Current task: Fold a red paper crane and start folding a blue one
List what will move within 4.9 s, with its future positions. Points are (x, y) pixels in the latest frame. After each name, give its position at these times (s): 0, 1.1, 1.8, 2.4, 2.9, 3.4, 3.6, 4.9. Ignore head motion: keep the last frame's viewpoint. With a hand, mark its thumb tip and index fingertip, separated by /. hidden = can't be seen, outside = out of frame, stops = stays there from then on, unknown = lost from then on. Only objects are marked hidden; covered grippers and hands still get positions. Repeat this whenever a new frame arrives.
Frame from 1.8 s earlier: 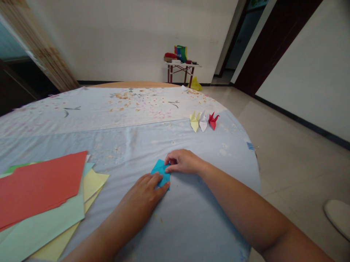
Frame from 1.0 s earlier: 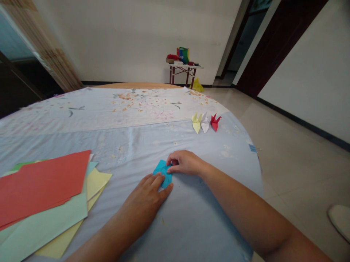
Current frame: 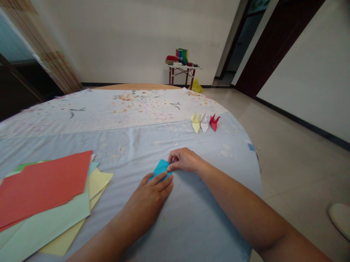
left hand: (166, 196)/(177, 188) (163, 202)/(176, 196) (168, 191)/(177, 184) (153, 177)/(162, 168) (149, 179)/(160, 170) (149, 176)/(158, 174) (154, 170)/(159, 172) (156, 185)/(163, 173)
right hand: (168, 172)/(170, 164) (168, 172)/(172, 161) (170, 155)/(174, 157) (166, 164)/(168, 162) (165, 164)/(165, 162) (164, 173)/(163, 167) (164, 174)/(162, 173) (163, 176)/(166, 172)

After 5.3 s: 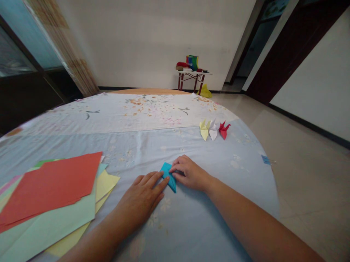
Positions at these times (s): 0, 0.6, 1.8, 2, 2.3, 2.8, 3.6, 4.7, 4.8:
left hand: (162, 193)/(171, 180) (162, 193)/(171, 180) (161, 196)/(172, 185) (161, 196)/(172, 186) (161, 196)/(173, 185) (162, 197)/(173, 184) (163, 202)/(174, 188) stops
right hand: (174, 175)/(169, 174) (174, 176)/(170, 174) (172, 190)/(169, 174) (172, 191)/(169, 174) (173, 192)/(169, 174) (173, 187)/(169, 173) (174, 183)/(169, 173) stops

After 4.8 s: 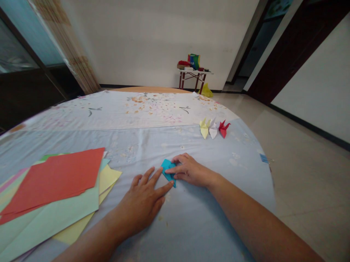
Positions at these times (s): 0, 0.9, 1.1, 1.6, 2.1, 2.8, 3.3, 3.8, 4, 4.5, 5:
left hand: (162, 197)/(174, 183) (162, 199)/(174, 181) (164, 202)/(170, 177) (165, 197)/(169, 175) (164, 196)/(168, 178) (166, 197)/(172, 179) (161, 187)/(164, 170) (167, 196)/(173, 178) (168, 197)/(174, 179) (165, 198)/(173, 178) (167, 201)/(175, 181)
right hand: (174, 178)/(166, 173) (172, 176)/(164, 165) (170, 176)/(166, 167) (169, 175)/(170, 169) (167, 179)/(170, 169) (168, 184)/(169, 168) (169, 187)/(169, 168) (169, 187)/(168, 168) (171, 195)/(168, 168) (175, 175)/(171, 167) (173, 174)/(170, 165)

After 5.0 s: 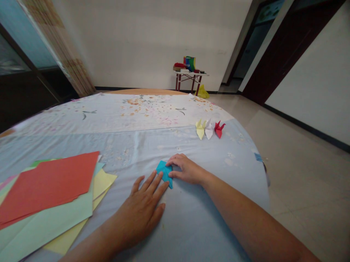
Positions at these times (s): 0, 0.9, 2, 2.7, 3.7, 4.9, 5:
left hand: (163, 203)/(171, 183) (161, 204)/(173, 188) (162, 214)/(177, 189) (165, 210)/(175, 185) (162, 203)/(176, 180) (167, 166)/(168, 165) (166, 165)/(168, 163)
right hand: (169, 176)/(166, 167) (167, 168)/(168, 167) (167, 168)/(167, 167) (167, 168)/(167, 166) (168, 172)/(170, 165) (169, 164)/(170, 161) (168, 166)/(169, 162)

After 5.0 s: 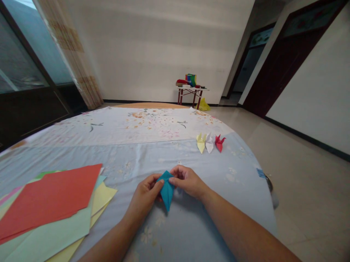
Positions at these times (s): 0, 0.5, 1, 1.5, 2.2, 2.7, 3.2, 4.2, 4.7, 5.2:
blue origami paper: (167, 190) (167, 192) (169, 192) (170, 192) (169, 191) (169, 192) (169, 189) (168, 185) (170, 184) (170, 181)
left hand: (167, 180)/(168, 178) (166, 181)/(167, 179) (166, 181)/(169, 180) (168, 183)/(166, 172) (168, 182)/(170, 184) (168, 183)/(169, 186) (166, 178)/(170, 182) (164, 175)/(168, 177) (174, 184)/(168, 171) (166, 180)/(166, 171)
right hand: (169, 181)/(170, 177) (170, 181)/(170, 179) (171, 181)/(170, 180) (171, 179)/(172, 181) (171, 180)/(171, 181) (170, 182)/(170, 183) (172, 178)/(174, 180) (173, 177)/(171, 168) (173, 174)/(173, 175) (175, 171)/(175, 167)

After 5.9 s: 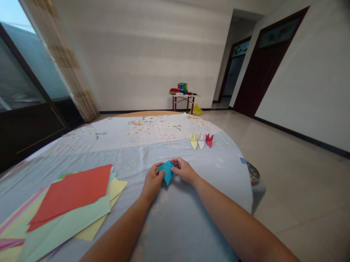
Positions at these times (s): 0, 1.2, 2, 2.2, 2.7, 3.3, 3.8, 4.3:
blue origami paper: (167, 172) (171, 175) stops
left hand: (166, 170)/(165, 164) (168, 171)/(168, 166) (169, 172)/(170, 168) (170, 171)/(170, 167) (170, 170)/(170, 166) (168, 169)/(169, 166) (171, 170)/(171, 166) (171, 171)/(172, 168)

